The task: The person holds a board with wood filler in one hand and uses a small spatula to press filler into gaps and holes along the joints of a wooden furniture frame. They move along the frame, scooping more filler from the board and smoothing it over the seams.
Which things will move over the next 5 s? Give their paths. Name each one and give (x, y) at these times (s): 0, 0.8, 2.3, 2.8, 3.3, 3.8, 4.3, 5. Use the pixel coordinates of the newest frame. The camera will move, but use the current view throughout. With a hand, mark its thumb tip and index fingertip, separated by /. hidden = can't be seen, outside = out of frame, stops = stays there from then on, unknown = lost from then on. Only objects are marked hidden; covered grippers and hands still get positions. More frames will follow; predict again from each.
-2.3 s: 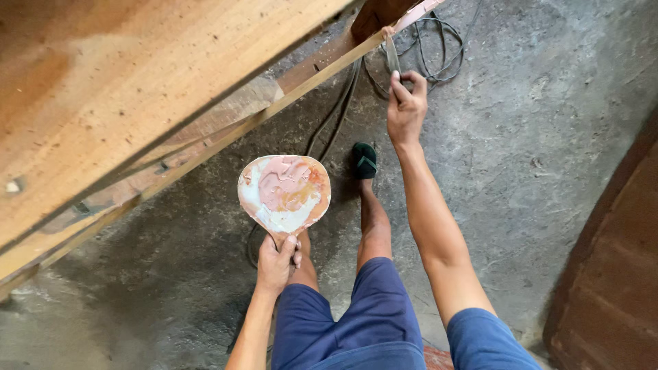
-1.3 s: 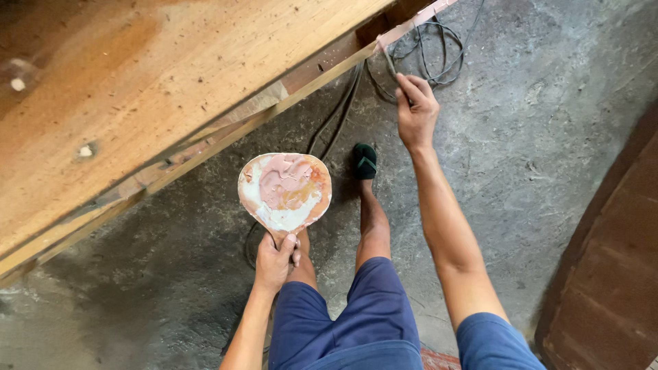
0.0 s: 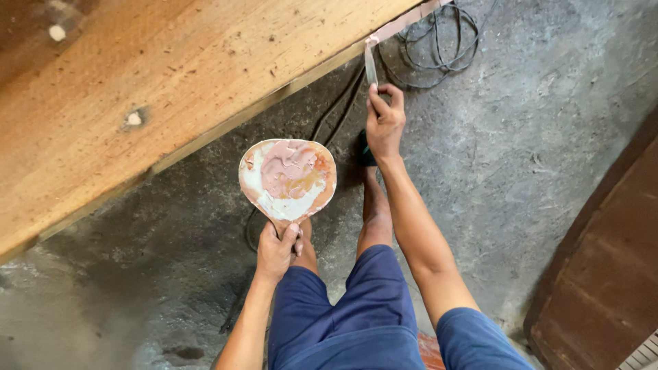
round paddle board with pink filler: (288, 180) (285, 177) (275, 188) (281, 194) (283, 205) (278, 212) (295, 165) (296, 183)
small metal spatula: (371, 70) hidden hidden hidden hidden hidden (331, 170) (342, 172)
left hand: (295, 224)/(294, 225) (290, 220)/(289, 220) (278, 226)/(278, 228) (278, 225)/(278, 227) (272, 226)/(272, 232) (266, 233)/(268, 240) (296, 218)/(295, 217) (296, 232)/(296, 227)
right hand: (371, 100)/(371, 86) (374, 103)/(373, 93) (347, 135)/(346, 126) (334, 129)/(341, 116) (409, 36)/(418, 13) (432, 20)/(436, 1) (357, 186)/(344, 172) (366, 187)/(358, 176)

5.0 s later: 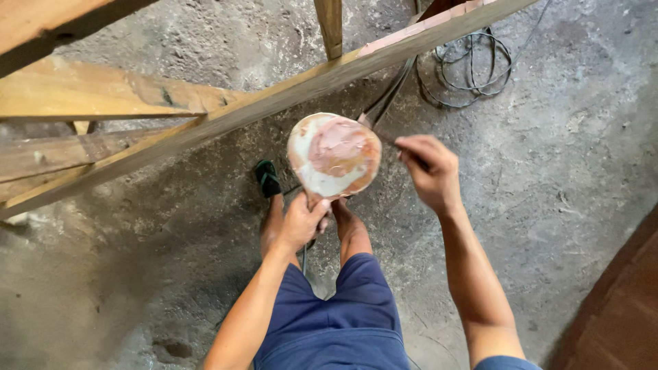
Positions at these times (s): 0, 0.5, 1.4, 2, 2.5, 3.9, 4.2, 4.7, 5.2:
round paddle board with pink filler: (334, 155) (282, 181) (274, 182) (265, 183) (263, 182) (261, 185) (262, 185) (264, 183) (254, 182)
small metal spatula: (385, 136) (375, 77) (371, 76) (376, 80) (382, 72) (369, 84) (375, 79) (354, 85) (339, 94)
left hand: (327, 202)/(327, 199) (279, 220)/(277, 222) (266, 222)/(265, 223) (260, 221)/(258, 224) (257, 221)/(256, 225) (256, 223)/(255, 226) (255, 224)/(254, 227) (257, 221)/(256, 223) (248, 221)/(247, 224)
right hand: (405, 154)/(399, 140) (373, 99)/(374, 85) (370, 100)/(373, 86) (381, 102)/(379, 90) (387, 98)/(385, 83) (373, 102)/(373, 96) (383, 102)/(380, 93) (357, 112)/(356, 98) (340, 120)/(339, 107)

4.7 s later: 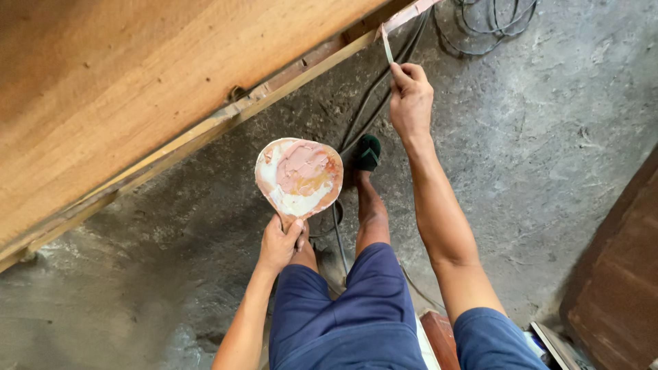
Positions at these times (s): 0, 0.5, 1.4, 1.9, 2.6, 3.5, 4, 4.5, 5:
round paddle board with pink filler: (299, 178) (288, 178) (288, 180) (291, 180) (284, 183) (283, 188) (284, 196) (282, 200) (281, 206)
small metal spatula: (389, 49) (372, 63) (361, 69) (361, 72) hidden hidden hidden hidden hidden
left hand: (301, 220)/(299, 221) (291, 222)/(290, 225) (291, 223)/(290, 228) (292, 223)/(290, 226) (287, 224)/(286, 225) (283, 225)/(281, 227) (280, 225)/(279, 227) (277, 230)/(276, 230) (275, 231)/(275, 232)
right hand: (394, 80)/(392, 64) (375, 93)/(374, 78) (362, 99)/(361, 82) (365, 98)/(364, 82) (364, 101)/(362, 96) (361, 103)/(359, 101) (335, 135)/(335, 125) (374, 86)/(382, 65) (334, 129)/(344, 111)

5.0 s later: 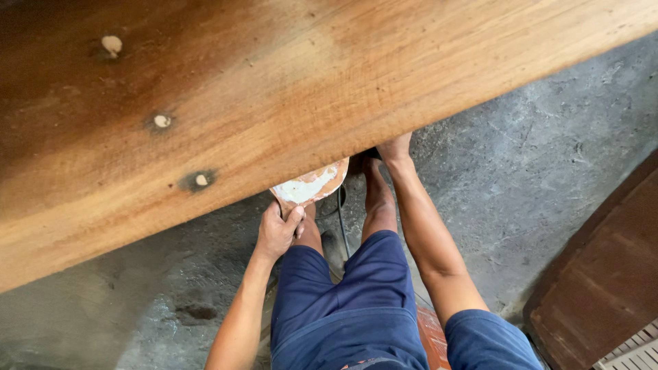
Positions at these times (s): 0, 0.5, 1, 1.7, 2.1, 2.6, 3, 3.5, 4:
round paddle board with pink filler: (308, 182) (305, 170) (305, 178) (298, 177) (299, 160) (339, 158) (357, 157) (345, 162) (343, 162)
small metal spatula: hidden hidden hidden hidden (467, 36) (470, 37) (434, 43) (446, 54) (470, 34)
left hand: (300, 207)/(298, 208) (302, 206)/(300, 209) (299, 208)/(297, 209) (295, 210)/(294, 216) (301, 204)/(298, 209) (337, 204)/(334, 205) (354, 202)/(350, 200) (344, 204)/(338, 209) (339, 206)/(335, 207)
right hand: (369, 110)/(381, 93) (388, 105)/(387, 100) (395, 102)/(399, 100) (360, 112)/(364, 100) (457, 68)/(464, 50) (462, 68)/(471, 49) (439, 74)/(443, 58) (441, 69)/(439, 64) (461, 68)/(470, 52)

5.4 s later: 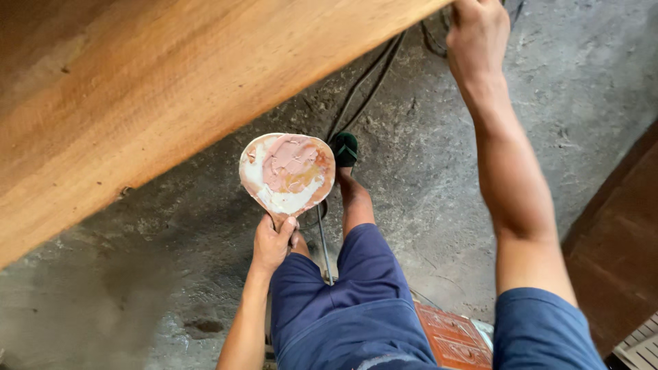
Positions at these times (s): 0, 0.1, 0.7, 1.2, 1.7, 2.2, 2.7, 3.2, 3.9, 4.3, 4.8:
round paddle board with pink filler: (287, 174) (288, 170) (302, 180) (276, 249) (199, 282) (130, 356) (99, 340) (151, 310) (216, 229) (197, 225) (198, 225)
small metal spatula: (460, 21) (466, 18) (532, 158) (415, 281) (275, 337) outside outside outside (282, 113) (278, 116) (288, 101)
left hand: (293, 218)/(291, 220) (293, 215)/(291, 216) (310, 240)/(309, 238) (305, 307)/(308, 304) (252, 330)/(252, 319) outside outside/(152, 360) (187, 367)/(179, 341) (218, 271)/(214, 274) (197, 266)/(196, 266) (195, 266)/(195, 263)

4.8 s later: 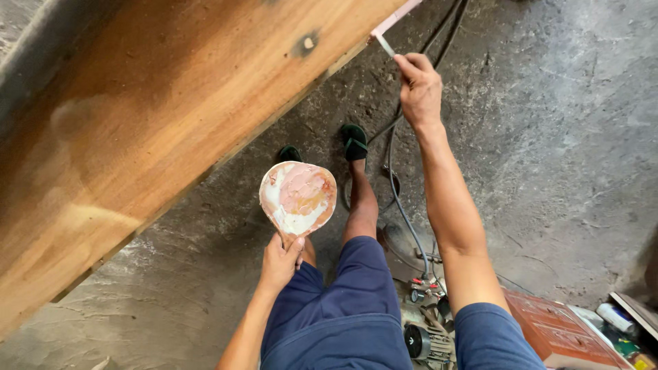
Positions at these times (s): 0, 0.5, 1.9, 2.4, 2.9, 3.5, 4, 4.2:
round paddle board with pink filler: (298, 197) (290, 199) (293, 199) (297, 211) (291, 195) stops
small metal spatula: (388, 47) (362, 71) hidden hidden hidden hidden hidden hidden
left hand: (302, 237)/(299, 237) (293, 239)/(291, 237) (295, 239)/(292, 241) (295, 241)/(293, 240) (294, 237)/(292, 237) stops
right hand: (404, 72)/(397, 56) (363, 97)/(364, 83) unknown

